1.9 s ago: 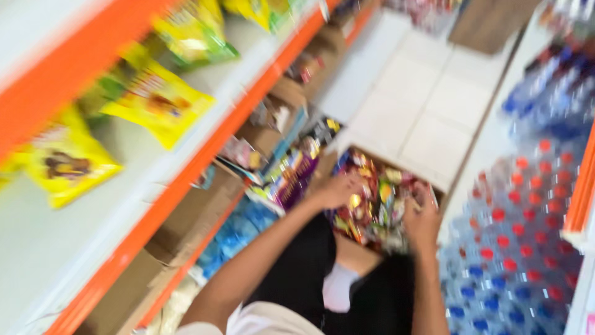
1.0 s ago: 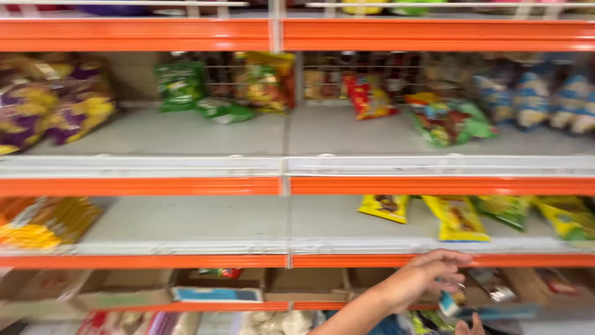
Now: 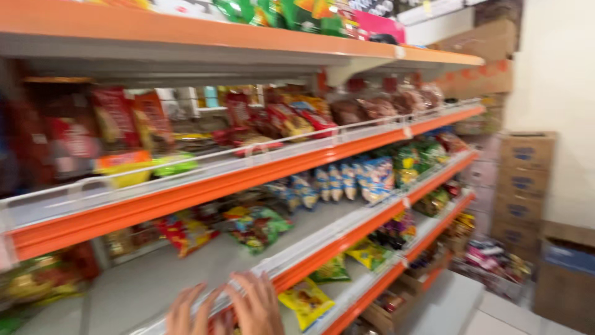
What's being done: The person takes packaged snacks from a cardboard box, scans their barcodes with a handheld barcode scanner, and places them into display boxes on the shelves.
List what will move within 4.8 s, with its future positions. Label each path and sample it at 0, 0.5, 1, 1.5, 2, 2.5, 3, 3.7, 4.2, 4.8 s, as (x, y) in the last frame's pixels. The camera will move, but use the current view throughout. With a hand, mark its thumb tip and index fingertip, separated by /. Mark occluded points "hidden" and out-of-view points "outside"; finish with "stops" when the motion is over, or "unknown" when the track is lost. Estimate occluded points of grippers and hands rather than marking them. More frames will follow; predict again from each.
black handheld barcode scanner: (383, 39) (383, 39) (367, 52) (397, 49) (512, 323) outside outside outside outside outside
left hand: (217, 308)/(217, 286) (387, 163)/(385, 151) (381, 167)/(388, 161) (405, 158)/(404, 152) outside outside outside outside outside outside
right hand: (230, 307)/(228, 284) (384, 174)/(401, 148) (370, 73)/(387, 38) (392, 90)/(408, 73) outside outside outside outside outside outside

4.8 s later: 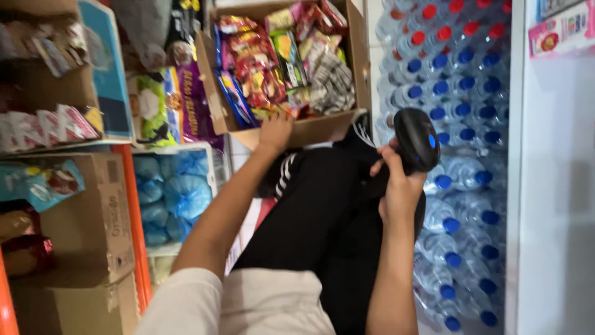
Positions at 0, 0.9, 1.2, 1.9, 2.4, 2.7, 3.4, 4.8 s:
black handheld barcode scanner: (415, 144) (391, 127) (414, 137) (411, 180) (430, 197) (491, 273) outside (483, 313)
cardboard box of assorted snacks: (282, 73) (290, 53) (290, 52) (300, 81) stops
red Choco Pie packet: (265, 88) (265, 88) (265, 88) (271, 77) (372, 185) (431, 237) (466, 250) (441, 260)
left hand: (286, 125)/(291, 113) (290, 116)/(293, 110) (285, 126)/(293, 109) (269, 84)/(266, 75) (345, 161)/(355, 153) (422, 240)/(422, 210) (461, 241)/(459, 217) (453, 252)/(445, 240)
right hand: (385, 148)/(393, 137) (364, 133)/(369, 127) (385, 140)/(393, 132) (382, 185)/(392, 173) (393, 202)/(400, 191) (443, 265)/(465, 254) outside (454, 323)/(487, 308)

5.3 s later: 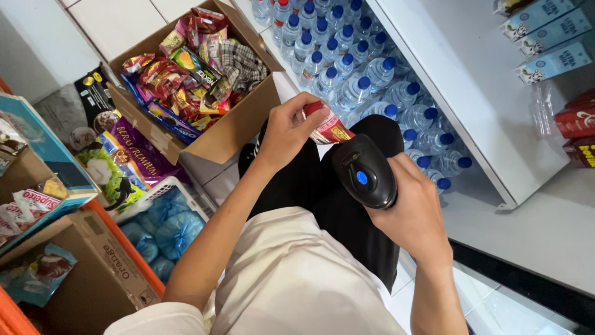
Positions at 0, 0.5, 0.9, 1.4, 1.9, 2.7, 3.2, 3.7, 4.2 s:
black handheld barcode scanner: (364, 172) (364, 170) (380, 124) (369, 123) (365, 169) (363, 169) (386, 149) (541, 137) outside
red Choco Pie packet: (327, 126) (326, 128) (336, 141) (334, 145) (330, 134) (327, 136) (358, 128) (480, 112) outside
left hand: (326, 112)/(323, 109) (326, 117)/(326, 114) (335, 131)/(333, 129) (338, 133)/(338, 132) (333, 123)/(333, 123) (332, 126)/(329, 128) (354, 147)/(356, 140) (433, 106)/(444, 75) outside
right hand: (363, 191)/(373, 172) (365, 189)/(376, 172) (351, 145)/(358, 133) (348, 143)/(355, 128) (368, 190)/(375, 174) (366, 187)/(375, 173) (402, 134)/(373, 126) (501, 126)/(518, 107) outside

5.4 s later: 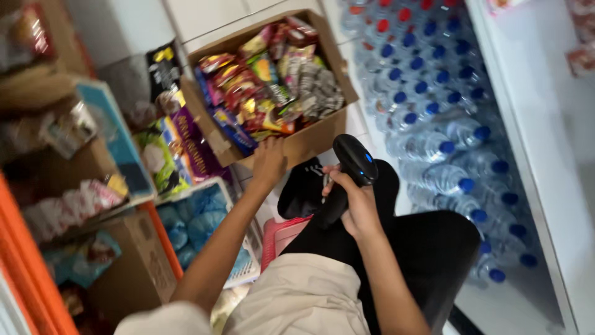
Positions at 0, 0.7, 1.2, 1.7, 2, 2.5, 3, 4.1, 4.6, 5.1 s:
black handheld barcode scanner: (351, 169) (320, 146) (316, 144) (315, 145) (319, 148) (372, 203) (383, 207) (432, 214) (393, 229) (425, 198)
cardboard box of assorted snacks: (270, 88) (267, 87) (269, 113) stops
red Choco Pie packet: (244, 93) (244, 93) (244, 93) (244, 108) (265, 106) (329, 142) (345, 160) (388, 184) (383, 181) (386, 211)
left hand: (284, 159)/(281, 138) (284, 141)/(286, 137) (270, 135)/(270, 132) (256, 114)/(251, 99) (257, 109)/(262, 95) (325, 147)/(327, 123) (340, 155)/(348, 141) (381, 161)/(382, 163) (382, 165)/(381, 163) (389, 193)/(384, 187)
right hand: (333, 174)/(334, 169) (303, 152)/(306, 148) (300, 148)/(303, 145) (300, 150)/(302, 146) (304, 159)/(304, 153) (347, 215)/(354, 210) (351, 215)/(359, 212) (405, 206)/(418, 200) (387, 241)/(405, 225) (396, 207)/(409, 197)

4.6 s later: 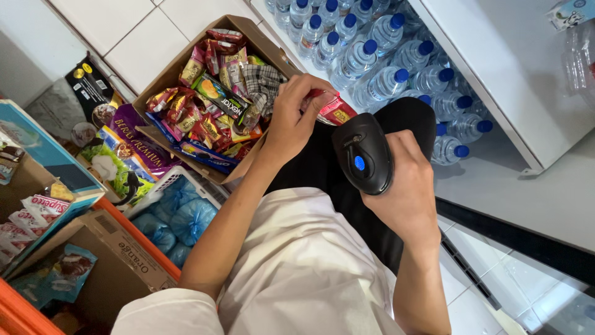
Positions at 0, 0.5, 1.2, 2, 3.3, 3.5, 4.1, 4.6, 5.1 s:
black handheld barcode scanner: (363, 154) (384, 110) (383, 130) (363, 161) outside outside (386, 87) (269, 117) (269, 123)
red Choco Pie packet: (333, 109) (342, 139) (336, 124) (345, 117) hidden hidden hidden hidden hidden
left hand: (330, 95)/(330, 94) (348, 120)/(343, 118) (335, 108)/(341, 110) (331, 100)/(337, 101) unknown
right hand: (362, 169)/(373, 145) (359, 132)/(369, 117) (380, 143)/(396, 122) (378, 182)/(383, 159) outside (590, 91)/outside (356, 102)/(362, 85) (256, 130)/(254, 121) (258, 136)/(258, 129)

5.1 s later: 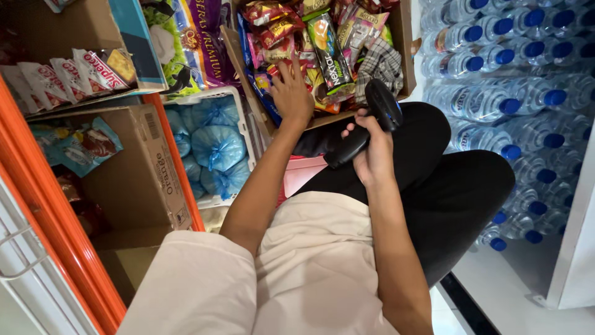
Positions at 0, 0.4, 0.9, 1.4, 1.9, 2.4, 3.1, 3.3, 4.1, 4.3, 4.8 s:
black handheld barcode scanner: (377, 114) (385, 129) (424, 169) (417, 189) (489, 156) (463, 164) (432, 196) (434, 196) (450, 166) (465, 172) outside
red Choco Pie packet: (286, 73) (305, 87) (388, 104) (416, 115) (422, 151) (412, 145) (414, 139) (413, 140) (412, 157) (426, 157) outside
left hand: (307, 94)/(292, 58) (285, 96)/(294, 76) (370, 138)/(380, 75) (405, 147)/(418, 73) (406, 157)/(424, 129) (415, 130)/(405, 125) (415, 126)/(406, 121) (415, 127)/(405, 122) (418, 144)/(414, 137) (439, 153)/(432, 142) outside
right hand: (359, 119)/(361, 111) (371, 139)/(369, 131) (393, 184)/(401, 175) (392, 201)/(396, 200) (439, 157)/(449, 153) (419, 163)/(434, 159) (426, 213)/(442, 201) (426, 213)/(444, 203) (422, 173)/(437, 165) (425, 178)/(445, 170) outside

